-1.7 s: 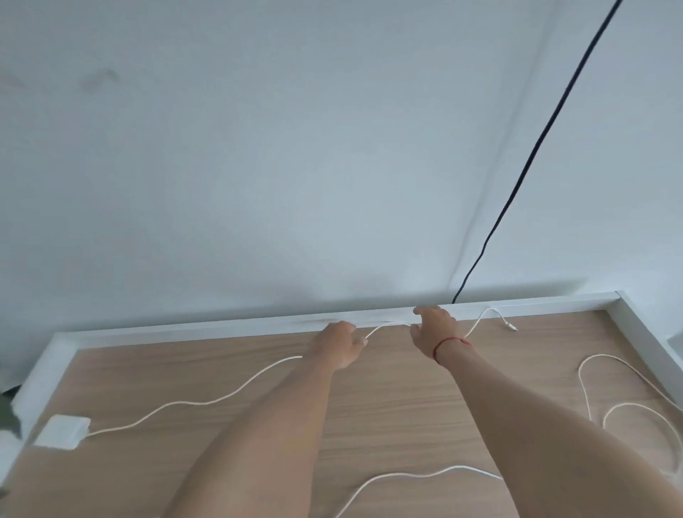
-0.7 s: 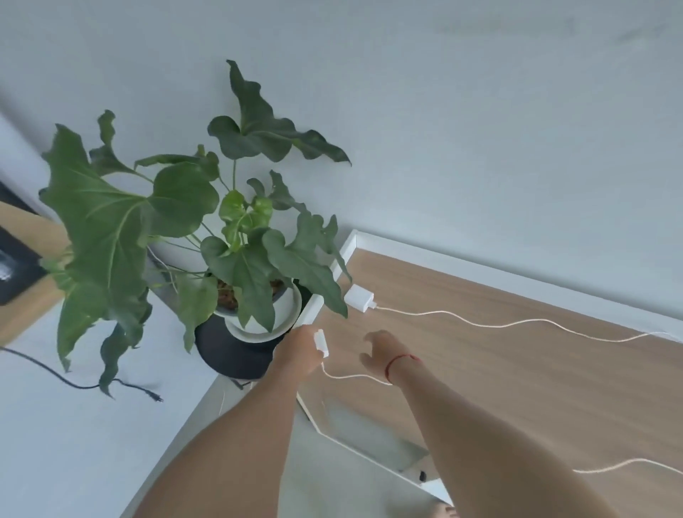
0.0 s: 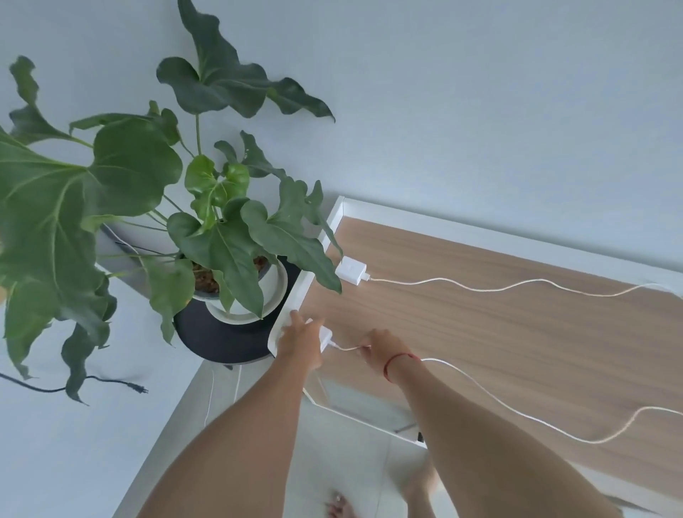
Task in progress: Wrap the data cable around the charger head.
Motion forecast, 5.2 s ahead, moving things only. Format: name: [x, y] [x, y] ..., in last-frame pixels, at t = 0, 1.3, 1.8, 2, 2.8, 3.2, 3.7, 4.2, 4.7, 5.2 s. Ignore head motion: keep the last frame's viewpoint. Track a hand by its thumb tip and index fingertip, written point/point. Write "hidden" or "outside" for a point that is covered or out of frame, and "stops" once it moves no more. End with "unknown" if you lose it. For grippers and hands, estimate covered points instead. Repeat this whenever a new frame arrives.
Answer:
white charger with data cable: [319, 336] [675, 349] outside outside outside outside outside outside outside outside
left hand: [314, 357]/[319, 323] outside/[647, 339] outside outside outside outside outside outside outside outside
right hand: [365, 347]/[363, 347] outside outside outside outside outside outside outside outside outside

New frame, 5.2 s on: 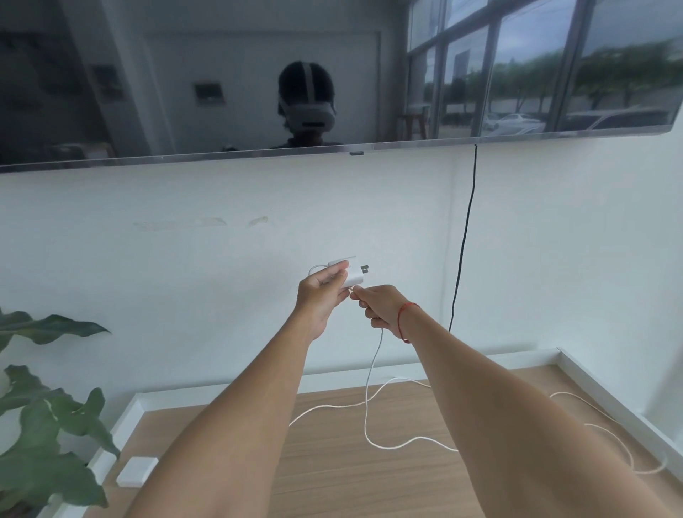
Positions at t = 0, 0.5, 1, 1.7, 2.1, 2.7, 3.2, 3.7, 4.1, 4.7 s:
white charger with data cable: [346, 273] [344, 281] [364, 255] [371, 248] [348, 250] [352, 255] [356, 237] [353, 227] [321, 231] [301, 226]
left hand: [345, 273]/[348, 264] [345, 276]/[352, 277] [363, 249]/[369, 249] [369, 237]/[374, 237] [353, 244]/[354, 243] [360, 245]/[363, 248] [354, 227]/[362, 229] [354, 218]/[360, 222] [324, 223]/[327, 228] [301, 214]/[312, 217]
right hand: [354, 288]/[352, 301] [353, 264]/[356, 284] [358, 219]/[368, 231] [376, 264]/[367, 268] [351, 272]/[347, 291] [352, 231]/[356, 251] [355, 203]/[364, 222] [349, 245]/[347, 254] [329, 251]/[331, 268] [317, 200]/[312, 222]

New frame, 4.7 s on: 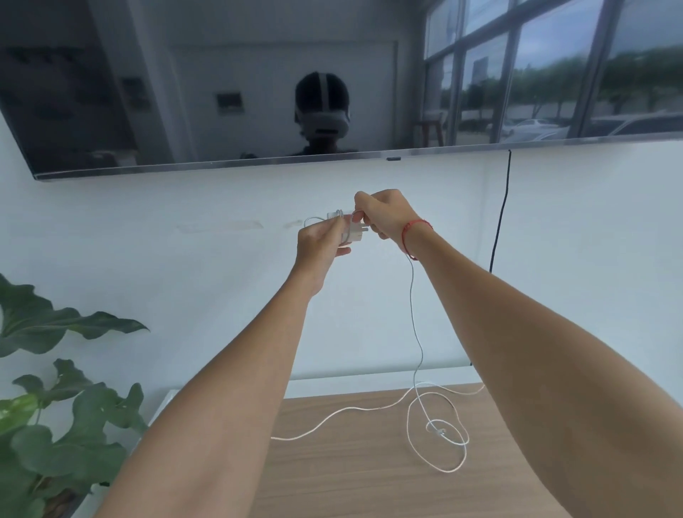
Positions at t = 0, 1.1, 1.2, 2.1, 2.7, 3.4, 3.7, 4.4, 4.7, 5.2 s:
white charger with data cable: [344, 229] [342, 198] [341, 187] [335, 201] [338, 198] [322, 186] [321, 195] [333, 207] [343, 181] [322, 182]
left hand: [343, 217]/[354, 220] [341, 184]/[349, 192] [335, 170]/[342, 178] [335, 185]/[340, 191] [337, 185]/[342, 191] [325, 180]/[325, 185] [325, 188]/[326, 191] [334, 194]/[336, 200] [334, 170]/[342, 173] [326, 175]/[329, 180]
right hand: [360, 204]/[356, 225] [341, 168]/[350, 186] [344, 171]/[351, 186] [339, 166]/[337, 196] [333, 155]/[349, 178] [328, 202]/[336, 220] [335, 184]/[336, 210] [338, 167]/[339, 186] [355, 180]/[352, 194] [333, 195]/[326, 216]

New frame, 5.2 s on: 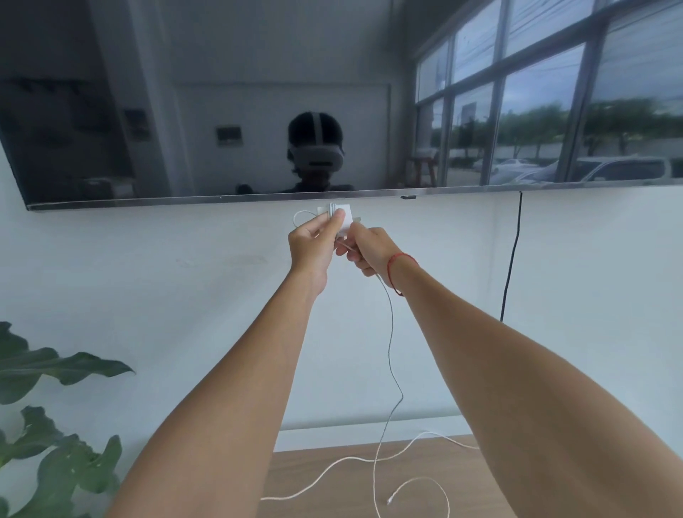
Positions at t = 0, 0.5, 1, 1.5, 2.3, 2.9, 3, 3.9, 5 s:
white charger with data cable: [337, 220] [327, 233] [338, 213] [329, 220] [327, 234] [337, 222] [339, 216] [315, 218] [336, 215]
left hand: [342, 213]/[344, 218] [325, 220]/[326, 226] [338, 206]/[342, 208] [331, 212]/[327, 214] [322, 217]/[325, 227] [339, 213]/[341, 215] [339, 209]/[342, 208] [323, 211]/[319, 211] [334, 202]/[336, 205]
right hand: [350, 234]/[341, 256] [350, 194]/[338, 213] [349, 187]/[356, 210] [336, 242]/[332, 262] [340, 191]/[333, 213] [345, 191]/[350, 215] [350, 195]/[346, 211] [338, 212]/[329, 237] [350, 200]/[357, 228]

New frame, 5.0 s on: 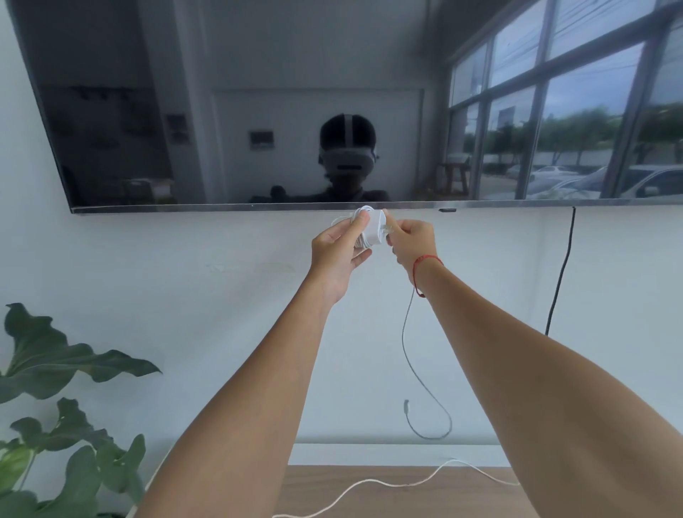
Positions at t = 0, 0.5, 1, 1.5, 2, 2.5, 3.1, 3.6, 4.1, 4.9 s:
white charger with data cable: [369, 228] [352, 222] [333, 233] [344, 241] [367, 227] [362, 216] [343, 228] [349, 239] [367, 233] [378, 221]
left hand: [368, 214]/[370, 217] [353, 211]/[351, 214] [339, 224]/[339, 229] [345, 222]/[349, 232] [372, 213]/[374, 219] [371, 202]/[371, 209] [353, 218]/[351, 223] [332, 218]/[352, 231] [375, 219]/[370, 222] [382, 208]/[381, 211]
right hand: [385, 212]/[391, 242] [363, 240]/[353, 263] [358, 220]/[346, 253] [353, 194]/[344, 215] [378, 195]/[380, 215] [370, 239]/[362, 249] [343, 262]/[361, 268] [368, 207]/[357, 228] [368, 188]/[368, 208] [390, 240]/[383, 247]

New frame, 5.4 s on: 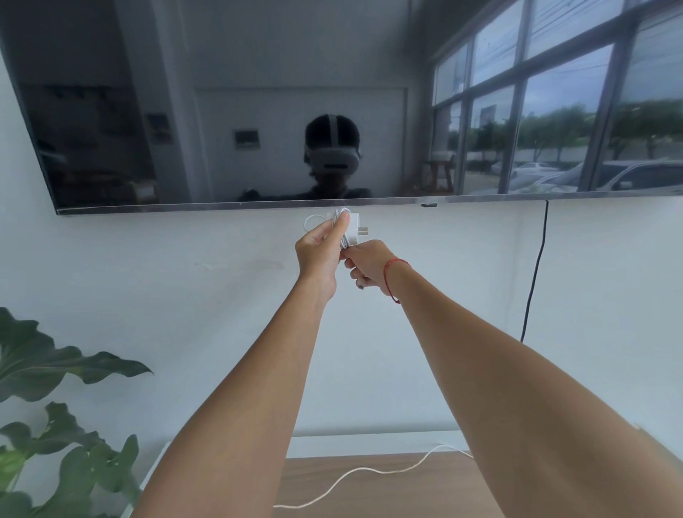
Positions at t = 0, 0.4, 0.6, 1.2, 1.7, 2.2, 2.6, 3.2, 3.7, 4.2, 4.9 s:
white charger with data cable: [345, 229] [336, 244] [332, 249] [335, 245] [346, 255] [370, 332] [429, 489] outside outside outside outside
left hand: [348, 217]/[346, 220] [343, 233]/[339, 236] [339, 239]/[337, 242] [341, 234]/[340, 236] [350, 240]/[351, 245] [377, 316]/[374, 325] [431, 471]/[431, 479] outside outside outside outside
right hand: [344, 254]/[338, 265] [333, 274]/[334, 282] [344, 267]/[338, 277] [344, 250]/[339, 261] [350, 246]/[351, 247] [372, 324]/[377, 333] [426, 482]/[434, 482] outside outside outside outside

